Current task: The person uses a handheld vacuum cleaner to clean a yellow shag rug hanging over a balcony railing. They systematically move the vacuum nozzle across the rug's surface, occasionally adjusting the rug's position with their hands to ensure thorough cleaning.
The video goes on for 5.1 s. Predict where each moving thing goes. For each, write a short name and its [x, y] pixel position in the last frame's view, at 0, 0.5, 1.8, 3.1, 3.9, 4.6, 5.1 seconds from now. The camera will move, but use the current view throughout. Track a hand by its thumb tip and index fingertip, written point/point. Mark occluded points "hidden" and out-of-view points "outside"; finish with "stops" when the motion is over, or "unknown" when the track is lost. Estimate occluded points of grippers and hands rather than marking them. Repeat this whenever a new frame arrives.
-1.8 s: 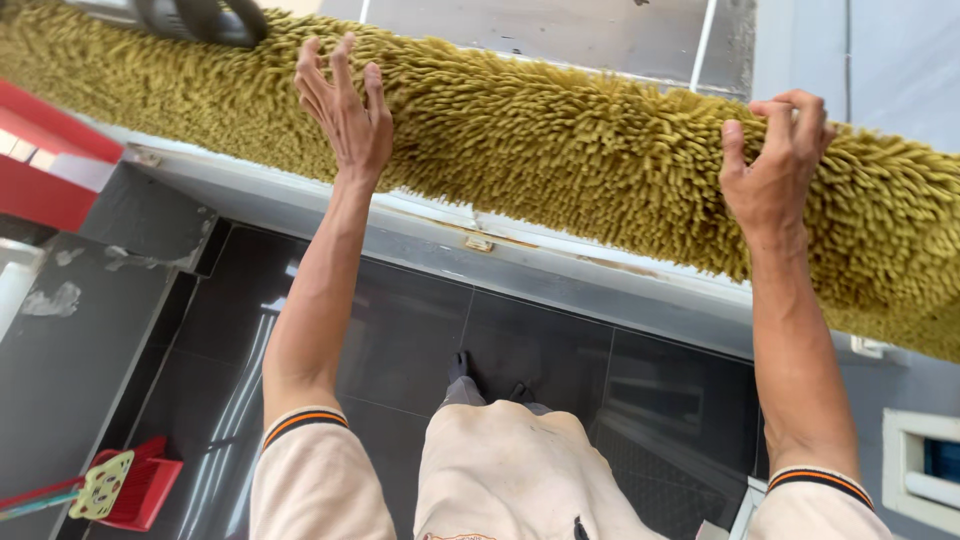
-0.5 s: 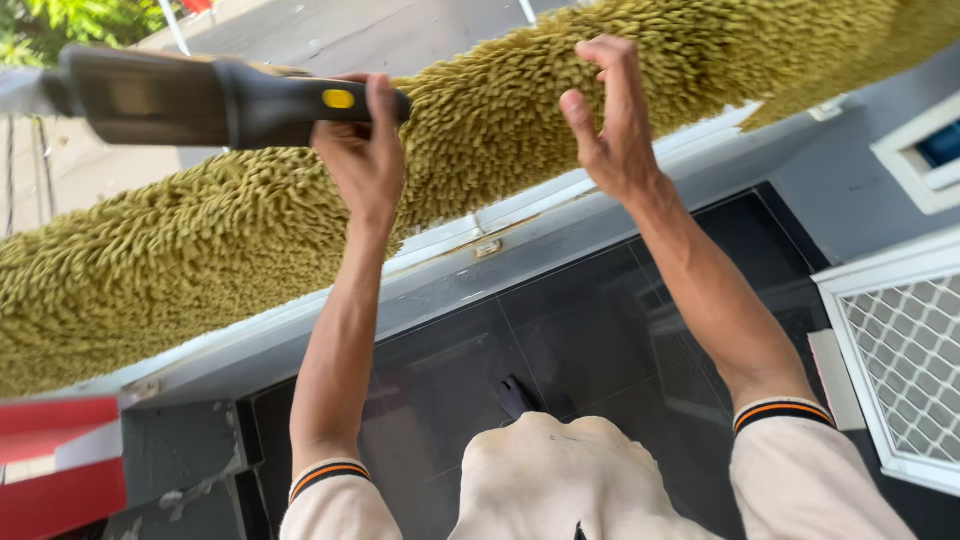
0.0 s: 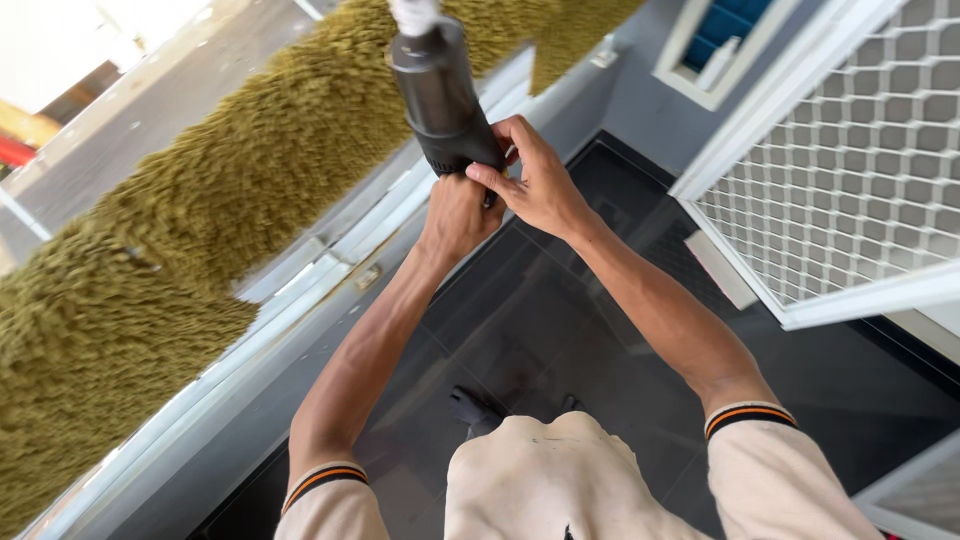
black handheld vacuum cleaner: [437, 87] [675, 118] [635, 33] [688, 91] [661, 112] [631, 89] [644, 130]
yellow shag rug: [307, 150] [307, 150] [411, 92] [441, 96] [445, 77] [441, 73] [431, 100]
left hand: [499, 196]/[493, 185] [590, 220]/[587, 198] [443, 140]/[431, 152] [476, 94]/[470, 94] [493, 89]/[484, 90] [476, 97]/[475, 96] [444, 117]/[441, 115]
right hand: [466, 172]/[483, 135] [658, 181]/[675, 158] [643, 94]/[660, 75] [694, 140]/[696, 108] [665, 165]/[669, 129] [632, 148]/[638, 109] [651, 180]/[657, 143]

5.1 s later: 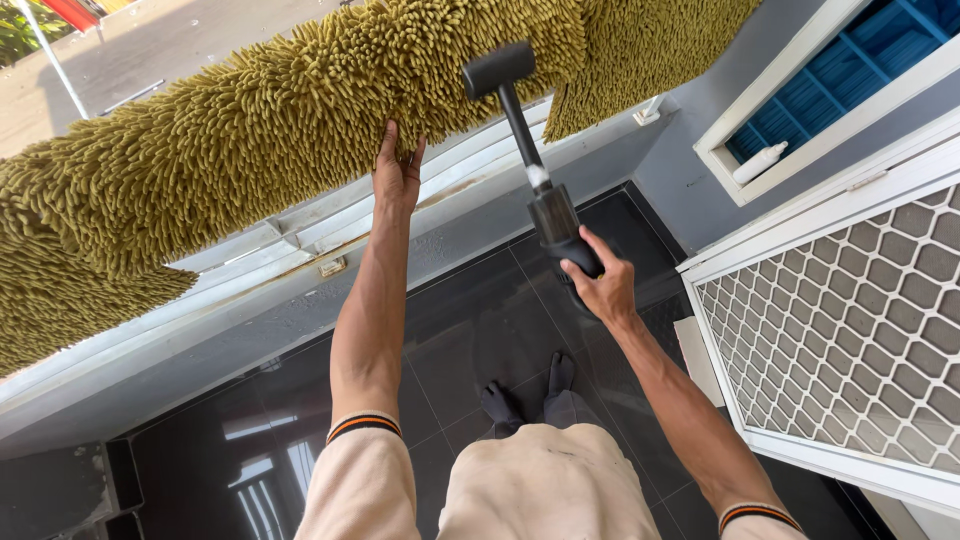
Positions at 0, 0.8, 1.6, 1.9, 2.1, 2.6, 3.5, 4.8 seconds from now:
black handheld vacuum cleaner: [552, 213] [534, 229] [510, 227] [518, 214] [478, 177] [448, 231] [462, 250] [386, 238]
yellow shag rug: [330, 117] [326, 109] [312, 114] [315, 112] [310, 110] [293, 114] [308, 113] [298, 122]
left hand: [391, 127]/[394, 122] [388, 131]/[390, 124] [375, 137]/[377, 132] [374, 134]/[370, 131] [371, 135]/[371, 129] [282, 153]/[292, 145] [324, 153]/[328, 146] [229, 181]/[235, 172]
right hand: [565, 259]/[584, 224] [547, 275]/[564, 238] [528, 277]/[540, 233] [536, 267]/[549, 224] [497, 236]/[508, 191] [463, 281]/[470, 241] [477, 298]/[486, 261] [413, 295]/[420, 253]

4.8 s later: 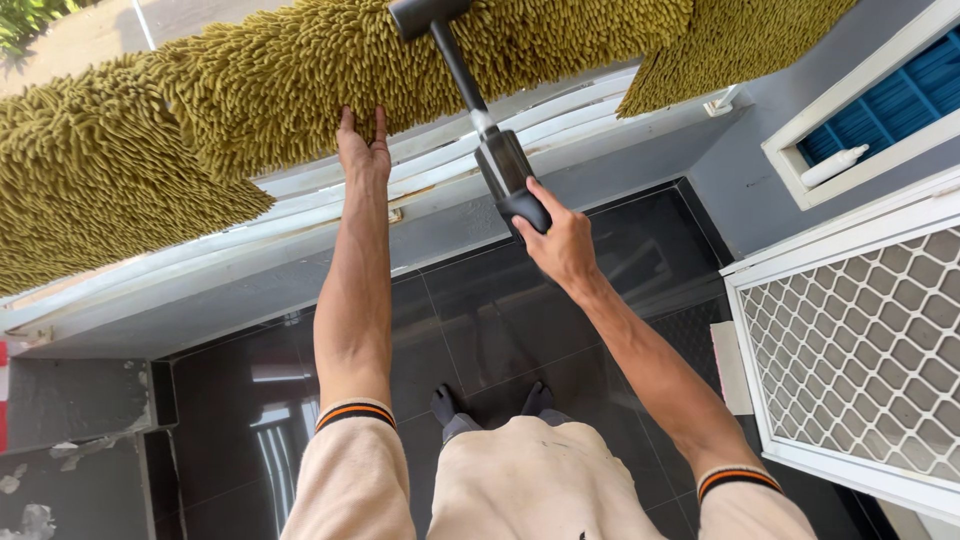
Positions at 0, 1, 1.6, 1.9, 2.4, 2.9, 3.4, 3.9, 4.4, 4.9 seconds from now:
black handheld vacuum cleaner: [502, 160] [457, 141] [450, 211] [411, 144] [457, 232] [411, 218] [422, 219] [370, 171] [379, 228] [333, 195]
yellow shag rug: [413, 63] [417, 50] [422, 47] [425, 41] [447, 39] [450, 31] [445, 36] [452, 37] [440, 40] [435, 42]
left hand: [342, 109]/[347, 102] [316, 101]/[324, 99] [308, 107]/[315, 101] [296, 107]/[304, 103] [290, 118]/[264, 118] [278, 124]/[256, 119] [271, 122]/[260, 116] [291, 122]/[281, 116] [270, 98]/[273, 93] [261, 112]/[283, 102]
right hand: [517, 221]/[532, 180] [470, 201]/[487, 163] [458, 257]/[473, 223] [428, 205]/[443, 167] [470, 275]/[482, 240] [434, 264]/[444, 224] [437, 267]/[448, 228] [388, 232]/[403, 194] [389, 274]/[402, 239] [343, 248]/[359, 209]

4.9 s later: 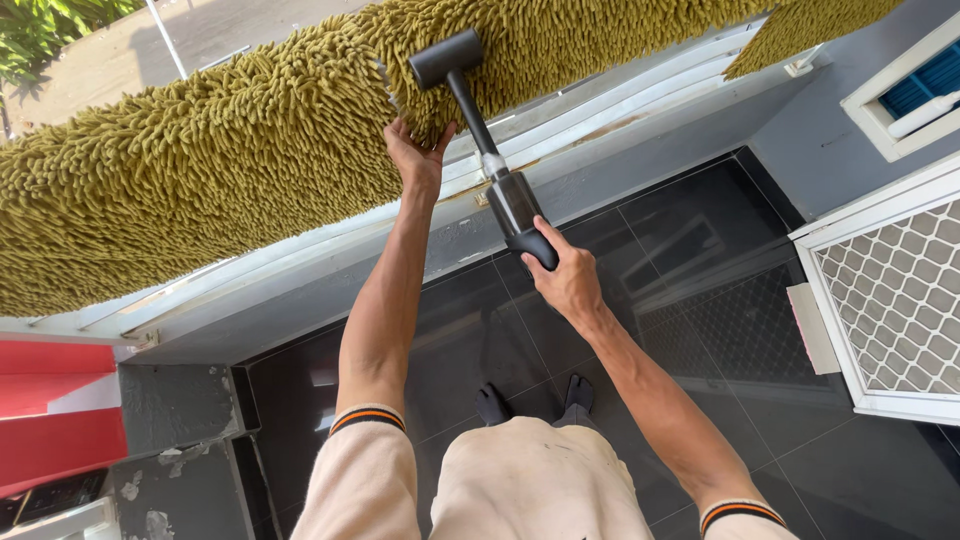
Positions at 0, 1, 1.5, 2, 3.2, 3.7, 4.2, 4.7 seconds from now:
black handheld vacuum cleaner: [511, 201] [528, 248] [514, 186] [538, 218] [562, 186] [609, 158] [639, 222] [630, 134]
yellow shag rug: [578, 33] [585, 35] [582, 32] [582, 36] [517, 44] [533, 46] stops
left hand: [397, 123]/[412, 110] [394, 108]/[425, 104] [387, 108]/[423, 100] [431, 104]/[441, 100] [464, 105]/[469, 101] [486, 105]/[482, 105] [499, 95]/[494, 96] [520, 92]/[519, 93]
right hand: [524, 254]/[538, 213] [542, 298]/[555, 258] [528, 243]/[544, 202] [545, 273]/[563, 237] [569, 236]/[587, 200] [614, 219]/[634, 181] [650, 266]/[664, 232] [641, 192]/[659, 150]

